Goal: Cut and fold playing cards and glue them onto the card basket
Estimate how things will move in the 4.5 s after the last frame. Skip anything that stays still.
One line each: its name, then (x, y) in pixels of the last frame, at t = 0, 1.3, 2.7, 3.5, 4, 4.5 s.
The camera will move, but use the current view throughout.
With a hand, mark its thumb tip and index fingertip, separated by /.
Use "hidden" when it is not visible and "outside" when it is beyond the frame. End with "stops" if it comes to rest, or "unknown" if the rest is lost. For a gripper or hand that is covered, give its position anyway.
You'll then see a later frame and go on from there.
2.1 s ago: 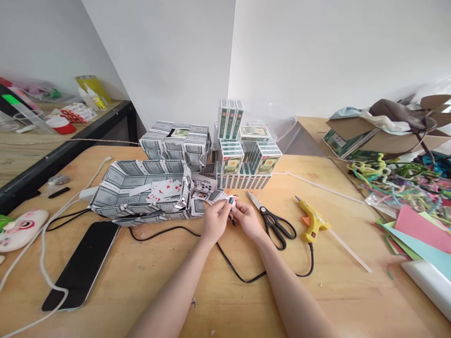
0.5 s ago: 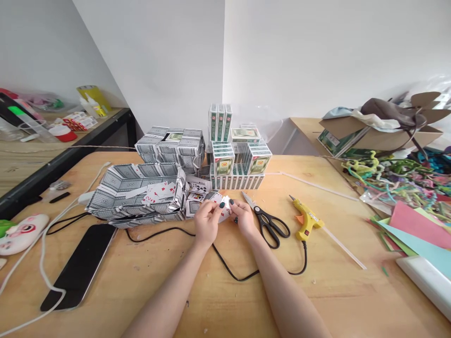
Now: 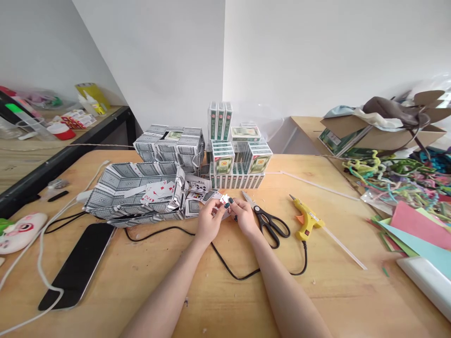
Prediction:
small folded playing card piece: (225, 201) (220, 206) (212, 196) (213, 197) hidden hidden
red diamonds playing card: (223, 214) (223, 214) (223, 214) (231, 208) (231, 198) (223, 198)
left hand: (225, 206)/(226, 208) (213, 204)/(212, 216) (224, 220)/(225, 203) (219, 221)/(228, 214) (221, 205)/(228, 194) (217, 196)/(220, 194)
right hand: (231, 201)/(233, 212) (236, 194)/(228, 206) (239, 196)/(239, 187) (232, 201)/(229, 195) (239, 193)/(232, 197) (223, 210)/(227, 194)

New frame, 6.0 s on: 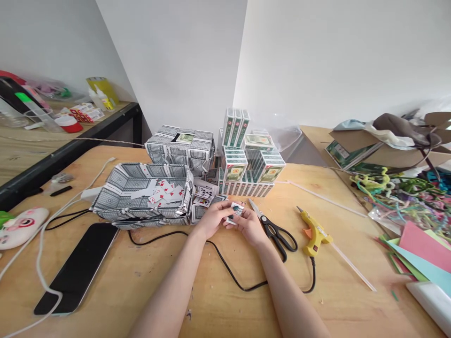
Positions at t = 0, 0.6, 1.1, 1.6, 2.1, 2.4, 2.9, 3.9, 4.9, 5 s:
red diamonds playing card: (234, 213) (237, 213) (235, 205) (240, 203) (239, 204) (240, 205) (238, 205) (233, 213) (232, 208) (233, 208)
left hand: (237, 210)/(242, 203) (236, 209)/(238, 207) (235, 203)/(234, 200) (236, 203)/(234, 198) (234, 204)/(235, 200) (235, 203)/(235, 200) (234, 203)/(235, 199) (230, 206)/(234, 205) (231, 205)/(227, 216) (230, 206)/(226, 216)
right hand: (231, 217)/(228, 214) (243, 206)/(232, 210) (236, 210)/(236, 203) (244, 205)/(242, 202) (244, 203)/(243, 205) (243, 203)/(243, 206) (244, 203)/(244, 208) (237, 211)/(234, 215) stops

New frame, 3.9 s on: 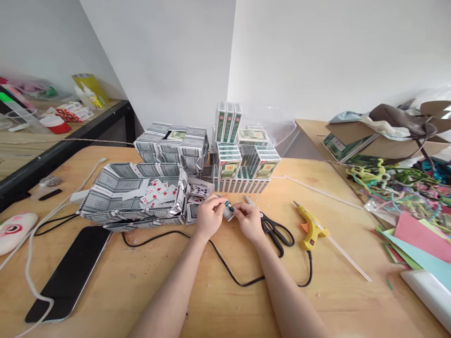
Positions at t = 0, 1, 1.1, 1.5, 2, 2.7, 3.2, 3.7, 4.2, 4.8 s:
red diamonds playing card: (228, 210) (228, 206) (228, 205) (227, 207) (227, 206) (226, 207) (226, 207) (225, 208) (232, 199) (233, 197)
left hand: (225, 203)/(230, 202) (226, 203)/(222, 213) (226, 203)/(221, 214) (226, 203)/(221, 215) (224, 203)/(218, 215) (223, 198)/(223, 205) (221, 199)/(224, 205) (221, 198)/(224, 205) (229, 201)/(227, 205) (230, 202)/(227, 212)
right hand: (232, 209)/(230, 213) (233, 207)/(234, 211) (233, 207)/(234, 212) (233, 207)/(233, 212) (233, 208)/(233, 213) (230, 209)/(231, 213) (229, 210)/(230, 214) (229, 211)/(230, 215) (237, 203)/(236, 204) (237, 203)/(238, 204)

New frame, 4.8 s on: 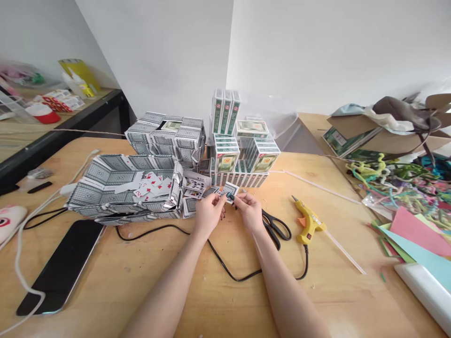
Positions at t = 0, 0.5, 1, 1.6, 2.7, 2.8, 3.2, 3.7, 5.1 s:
right hand: (234, 198)/(235, 199) (234, 198)/(236, 199) (234, 199)/(237, 200) (235, 199)/(238, 200) (236, 195)/(237, 206) (236, 195)/(238, 207) (238, 194)/(240, 206) (235, 196)/(237, 210) (233, 198)/(236, 212)

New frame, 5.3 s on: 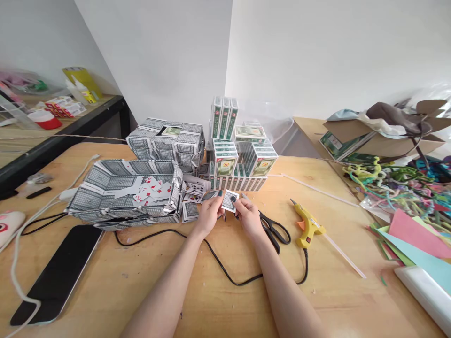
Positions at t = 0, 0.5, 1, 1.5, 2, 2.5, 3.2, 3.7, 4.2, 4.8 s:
red diamonds playing card: (230, 201) (233, 198) (225, 204) (227, 211) (234, 205) (234, 207) (231, 204) (233, 199) (232, 200) (235, 203)
left hand: (224, 195)/(221, 212) (230, 201)/(225, 213) (223, 195)/(223, 201) (225, 200)/(220, 211) (228, 203)/(221, 213) (230, 205)/(222, 217) (228, 200)/(221, 214) (236, 209)/(232, 202) (219, 197)/(225, 208) (227, 199)/(226, 207)
right hand: (235, 200)/(237, 213) (239, 198)/(240, 210) (233, 207)/(228, 209) (232, 201)/(233, 212) (242, 197)/(241, 207) (237, 202)/(236, 208) (236, 203)/(229, 203) (238, 201)/(233, 193) (243, 201)/(240, 201) (250, 195)/(243, 200)

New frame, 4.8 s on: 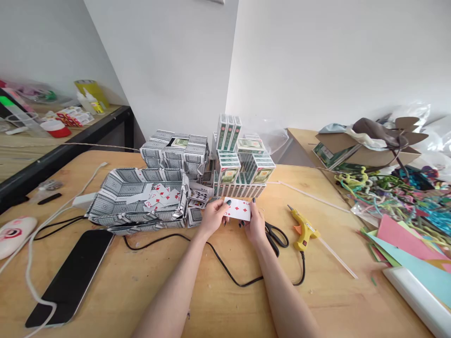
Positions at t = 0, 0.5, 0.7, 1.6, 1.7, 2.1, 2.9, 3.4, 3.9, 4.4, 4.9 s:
red diamonds playing card: (237, 208) (235, 201) (235, 202) (233, 201) (233, 201) (225, 199) (211, 194) (213, 197) (217, 196) (235, 204) (234, 205)
black-handled scissors: (273, 235) (263, 229) (264, 229) (260, 232) (258, 234) (255, 245) (256, 241) (257, 234) (246, 243) (248, 236) (245, 237)
left hand: (231, 205)/(229, 212) (231, 205)/(231, 205) (232, 205)/(231, 206) (229, 203)/(227, 208) (229, 203)/(228, 207) (218, 200)/(220, 208) (203, 197)/(206, 206) (205, 198)/(209, 204) (208, 197)/(212, 202) (232, 205)/(233, 205) (231, 205)/(231, 210)
right hand: (251, 201)/(244, 206) (271, 240)/(268, 230) (268, 239)/(273, 233) (264, 242)/(269, 240) (262, 243)/(267, 243) (256, 252)/(260, 260) (264, 243)/(254, 264) (270, 245)/(249, 243) (250, 255)/(244, 258) (252, 247)/(243, 252) (252, 248)/(241, 252)

